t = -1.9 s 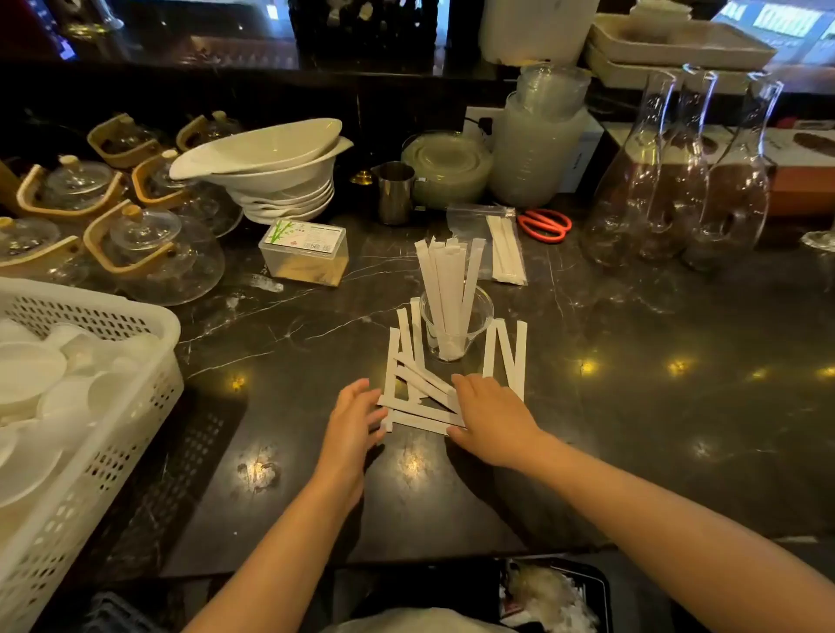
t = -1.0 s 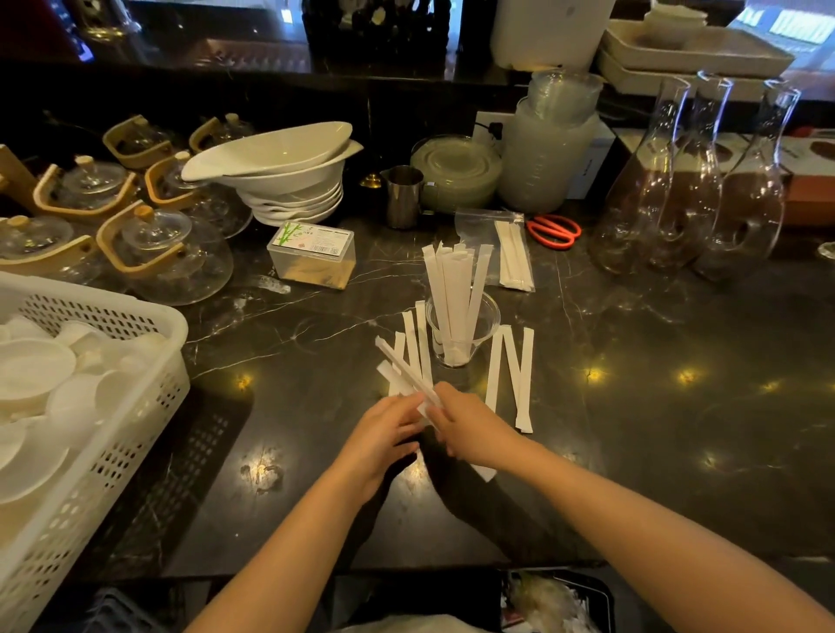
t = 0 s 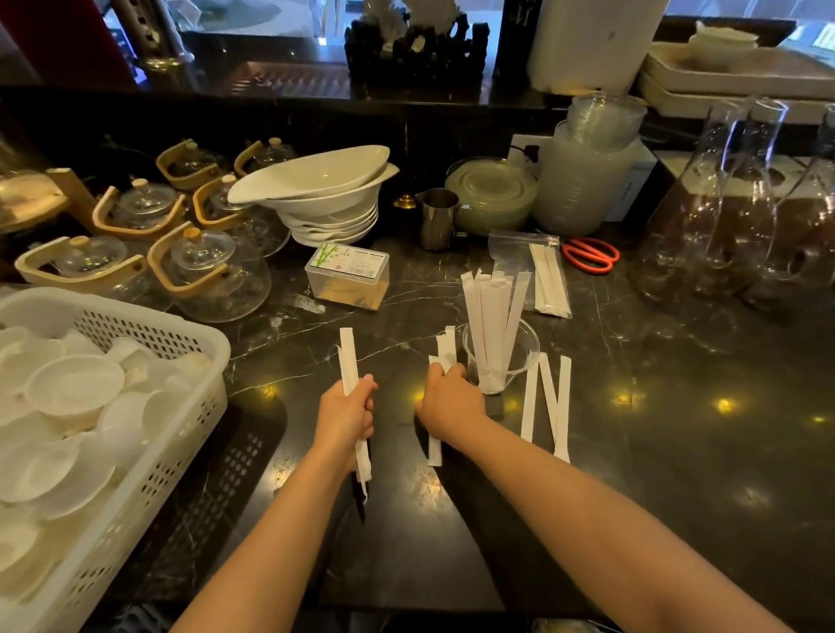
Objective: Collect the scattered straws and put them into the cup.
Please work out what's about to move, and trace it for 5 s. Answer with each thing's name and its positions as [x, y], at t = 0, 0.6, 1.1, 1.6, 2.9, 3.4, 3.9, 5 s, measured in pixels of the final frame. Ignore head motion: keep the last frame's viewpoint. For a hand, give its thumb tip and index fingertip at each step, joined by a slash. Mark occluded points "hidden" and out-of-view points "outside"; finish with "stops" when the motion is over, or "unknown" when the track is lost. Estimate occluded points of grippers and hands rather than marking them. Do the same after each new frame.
bunch of paper-wrapped straws: [355, 411] [372, 413] [415, 394] [426, 388] [468, 392] [481, 388] [488, 373] [480, 393]
few paper-wrapped straws: [441, 385] [448, 394] [426, 404] hidden hidden hidden hidden hidden
few paper-wrapped straws: [548, 403] [548, 403] [548, 403] [551, 408] [527, 389] [508, 386] hidden hidden
left hand: [371, 376]/[379, 387] [396, 385]/[396, 391] [440, 359]/[447, 365] [445, 346]/[444, 382] [521, 419]/[532, 359] [516, 422]/[497, 348] [495, 403]/[490, 364] [496, 415]/[506, 404]
right hand: [424, 396]/[438, 372] [443, 400]/[445, 370] [415, 391]/[425, 373] [539, 385]/[574, 372] [481, 362]/[483, 356] [448, 385]/[457, 362] [466, 360]/[460, 353] [476, 363]/[458, 357]

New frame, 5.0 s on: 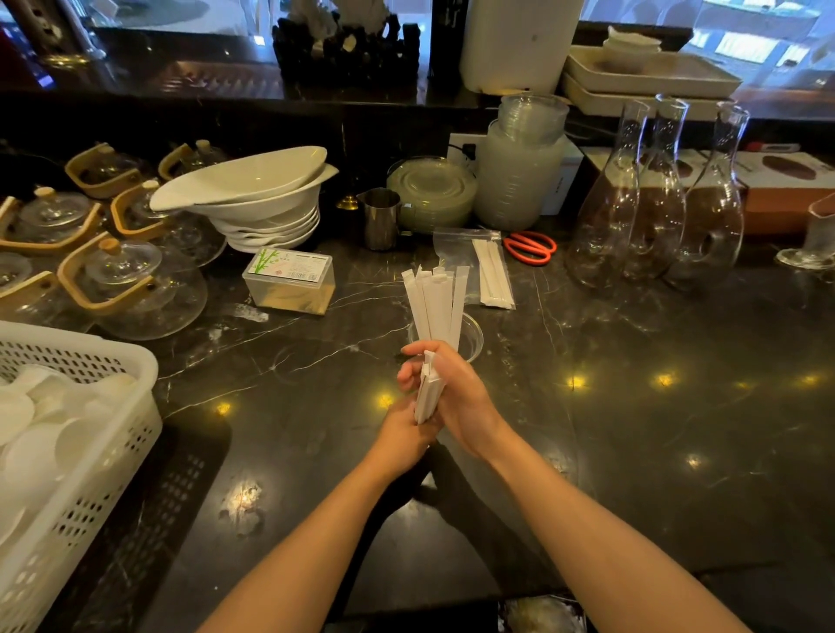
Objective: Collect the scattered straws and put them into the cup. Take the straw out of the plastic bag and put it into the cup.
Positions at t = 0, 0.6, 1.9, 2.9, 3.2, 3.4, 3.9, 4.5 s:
bunch of paper-wrapped straws: [428, 389] [458, 258] [433, 311] stops
clear zip plastic bag: [474, 266] [474, 266] [474, 266] [474, 266] [471, 267] [470, 268] [467, 222] [408, 224]
bundle of white wrapped straws: [493, 273] [493, 273] [493, 273] [493, 273] [491, 269] [488, 270] [484, 227] [432, 231]
left hand: [444, 409]/[453, 397] [477, 257]/[483, 215] [431, 307]/[417, 293] [447, 250]/[439, 235] [446, 268]/[441, 249] [446, 279]/[453, 260] [447, 231]/[449, 207] [376, 233]/[366, 192]
right hand: [416, 359]/[399, 355] [433, 194]/[451, 220] [421, 290]/[439, 270] [486, 257]/[502, 234] [482, 272]/[501, 255] [479, 278]/[502, 261] [479, 246]/[487, 230] [426, 251]/[437, 218]

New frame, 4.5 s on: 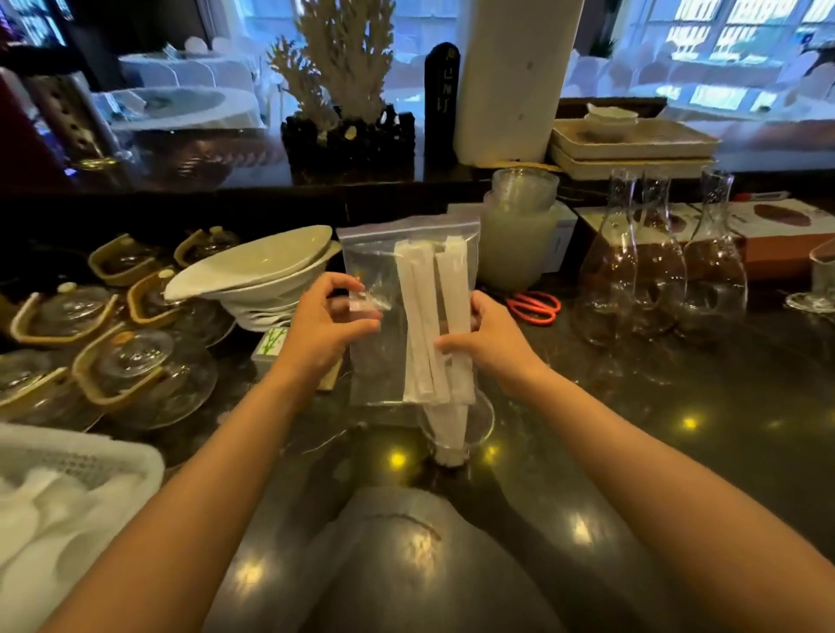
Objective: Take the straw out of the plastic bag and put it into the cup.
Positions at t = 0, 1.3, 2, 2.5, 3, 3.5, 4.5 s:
clear zip plastic bag: [411, 313] [387, 531] [390, 548] [394, 560] [407, 561] [413, 574] [418, 578]
bundle of white wrapped straws: [436, 321] [388, 536] [391, 556] [396, 568] [407, 570] [418, 582] [422, 591]
left hand: [381, 322]/[369, 286] [389, 452]/[382, 477] [411, 444]/[423, 469] [414, 447]/[420, 480] [421, 465]/[423, 494] [422, 469]/[436, 497] [429, 470]/[431, 513]
right hand: [431, 337]/[440, 303] [408, 444]/[404, 467] [371, 474]/[375, 478] [388, 462]/[396, 509] [390, 496]/[373, 498] [393, 499]/[398, 519] [407, 484]/[424, 536]

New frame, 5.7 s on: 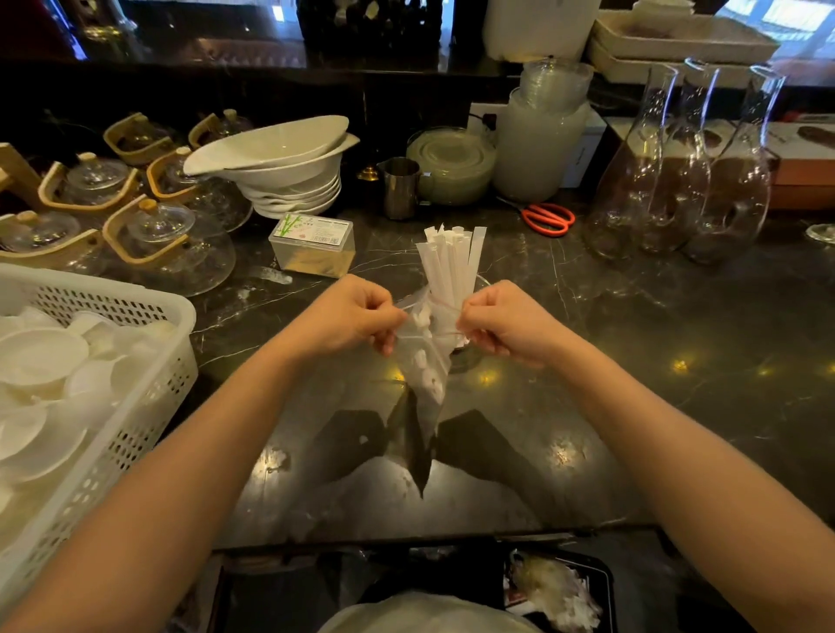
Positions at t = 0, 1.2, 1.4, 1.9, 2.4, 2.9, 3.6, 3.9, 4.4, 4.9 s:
clear zip plastic bag: [425, 359] [415, 334] [423, 330] [435, 306] [392, 297] [434, 233] [487, 213] [484, 217] [482, 210] [480, 195]
bundle of white wrapped straws: [429, 372] [417, 364] [432, 350] [431, 316] [397, 300] [415, 240] [479, 209] [476, 224] [461, 282] [461, 282]
left hand: [412, 310]/[398, 332] [395, 284]/[393, 267] [410, 342]/[397, 261] [467, 359]/[411, 262] [419, 311]/[417, 247] unknown
right hand: [455, 325]/[476, 339] [437, 343]/[451, 335] [441, 319]/[439, 318] [436, 259]/[437, 257] [441, 298]/[436, 210] [419, 244]/[427, 196] [463, 215]/[471, 191] [463, 221]/[470, 194] [471, 207]/[480, 181] [474, 186]/[470, 175]

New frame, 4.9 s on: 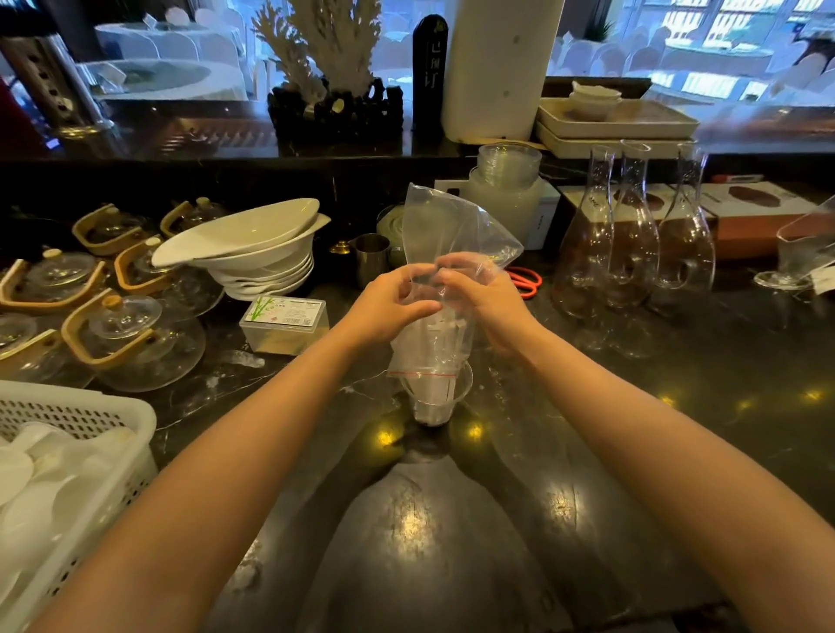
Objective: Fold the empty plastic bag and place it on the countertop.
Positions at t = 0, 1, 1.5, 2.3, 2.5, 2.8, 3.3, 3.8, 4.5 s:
clear zip plastic bag: [445, 281] [421, 204] [420, 251] [450, 261] [447, 239] [459, 235] [473, 193] [463, 273] [449, 310]
left hand: [441, 302]/[439, 264] [394, 212]/[415, 210] [375, 255]/[386, 261] [383, 223]/[383, 202] [393, 233]/[405, 196] [402, 198]/[413, 158] [442, 187]/[449, 146] [440, 281]/[434, 239] [439, 314]/[429, 295]
right hand: [438, 274]/[434, 262] [457, 205]/[454, 205] [462, 254]/[469, 269] [484, 228]/[497, 216] [486, 233]/[496, 205] [495, 222]/[483, 175] [509, 198]/[510, 132] [495, 272]/[492, 232] [481, 303]/[472, 282]

